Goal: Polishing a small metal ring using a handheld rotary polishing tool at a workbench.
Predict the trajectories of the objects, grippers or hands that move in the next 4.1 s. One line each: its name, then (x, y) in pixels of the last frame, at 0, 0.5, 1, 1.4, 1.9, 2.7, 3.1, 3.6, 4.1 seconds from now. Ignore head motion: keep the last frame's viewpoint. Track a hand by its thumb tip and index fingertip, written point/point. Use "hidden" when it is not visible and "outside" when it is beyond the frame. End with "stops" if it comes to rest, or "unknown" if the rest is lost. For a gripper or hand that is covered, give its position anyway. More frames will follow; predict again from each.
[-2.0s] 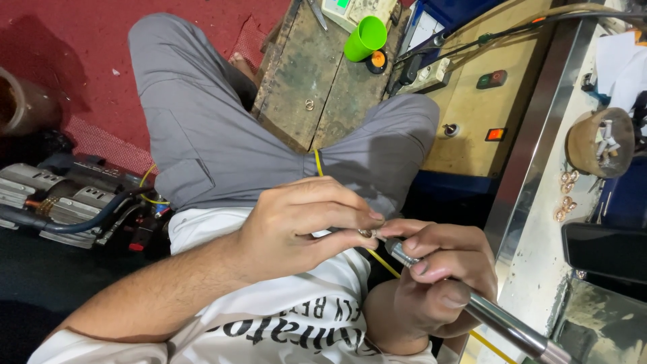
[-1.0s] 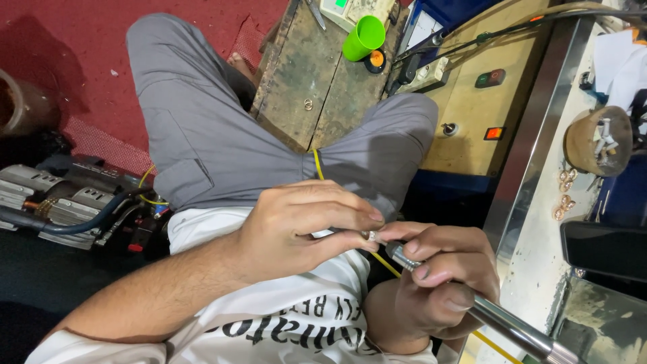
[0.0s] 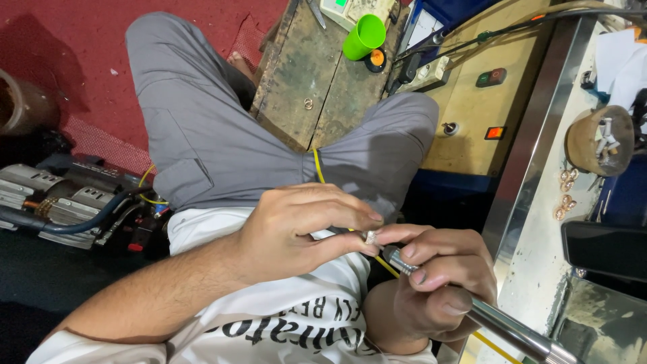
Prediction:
left hand: (376, 249)/(370, 232) (377, 250)/(367, 227) (378, 252)/(366, 228) (376, 256)/(365, 228) (376, 259)/(360, 230) (378, 260)/(366, 233) (376, 259)/(361, 231) (375, 263)/(358, 225) (374, 266)/(354, 223)

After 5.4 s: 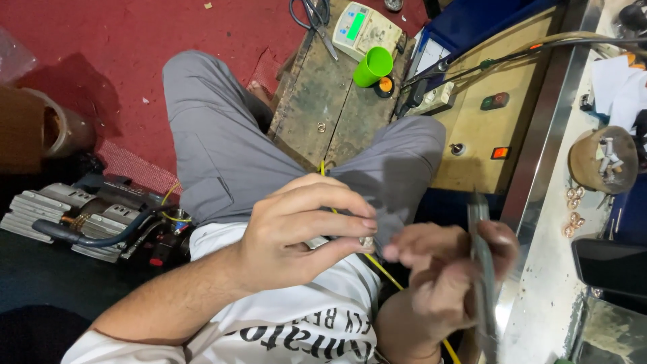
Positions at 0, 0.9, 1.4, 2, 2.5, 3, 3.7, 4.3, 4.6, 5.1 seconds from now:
silver rotary polishing handpiece: (483, 278) (467, 313) (463, 311) stops
left hand: (370, 242)/(370, 230) (380, 252)/(373, 233) stops
right hand: (465, 272)/(475, 238) (467, 321)/(420, 273) (455, 313)/(412, 274) (457, 311)/(412, 275) (460, 310)/(414, 271) (462, 309)/(414, 274) (459, 304)/(413, 273) stops

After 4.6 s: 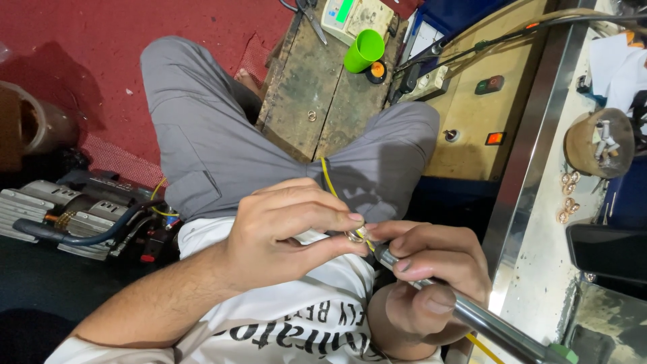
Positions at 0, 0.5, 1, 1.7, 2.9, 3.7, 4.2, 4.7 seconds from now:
silver rotary polishing handpiece: (455, 304) (456, 306) (454, 306) (452, 305) (456, 304) (476, 280) (469, 275) (479, 291)
left hand: (369, 252)/(357, 226) (368, 250)/(359, 226) (365, 247)/(359, 228) (362, 242)/(361, 225) (363, 246)/(359, 226) (364, 241)/(363, 217) (362, 233)/(361, 220) (364, 238)/(361, 219)
right hand: (448, 301)/(405, 263) (450, 300)/(407, 264) (445, 298)/(402, 268) (443, 294)/(402, 265) (447, 296)/(405, 264) (465, 271)/(470, 250) (447, 249)/(467, 243) (470, 304)/(440, 243)

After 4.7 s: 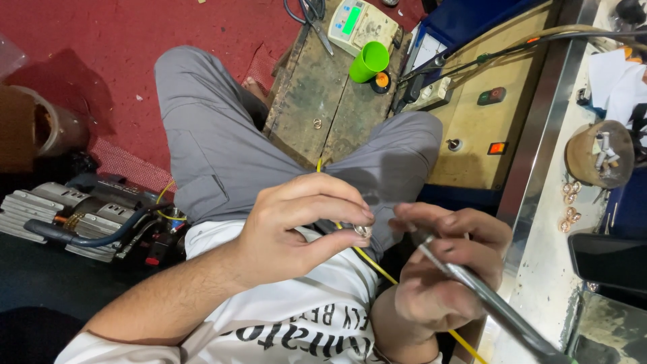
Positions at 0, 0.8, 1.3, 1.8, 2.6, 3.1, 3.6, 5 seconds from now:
silver rotary polishing handpiece: (481, 291) (463, 301) stops
left hand: (370, 240)/(368, 222) (373, 249)/(368, 226) (372, 248)/(366, 225) (373, 252)/(366, 225) (372, 254)/(361, 226) (373, 256)/(359, 226) stops
right hand: (473, 304)/(444, 246) (445, 291)/(405, 256) (441, 288)/(404, 259) (440, 291)/(404, 262) (439, 292)/(402, 262) (435, 291)/(400, 263) (438, 290)/(400, 262) (444, 290)/(405, 268)

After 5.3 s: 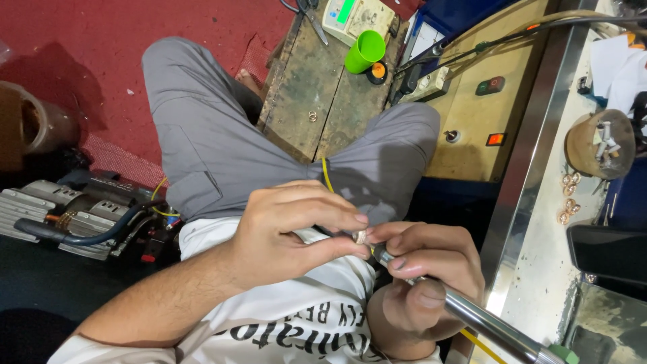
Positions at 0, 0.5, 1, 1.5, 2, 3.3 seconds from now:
small metal ring: (359, 237) (358, 234) (357, 233) (357, 232) (358, 234) (354, 221)
left hand: (367, 256)/(359, 223) (369, 259)/(358, 226) (369, 257)/(358, 224) (370, 257)/(356, 223) (371, 257)/(358, 225) (360, 231)/(350, 194)
right hand: (436, 291)/(397, 264) (434, 286)/(398, 261) (432, 286)/(396, 259) (429, 283)/(394, 258) (449, 291)/(408, 259) (430, 278)/(396, 254)

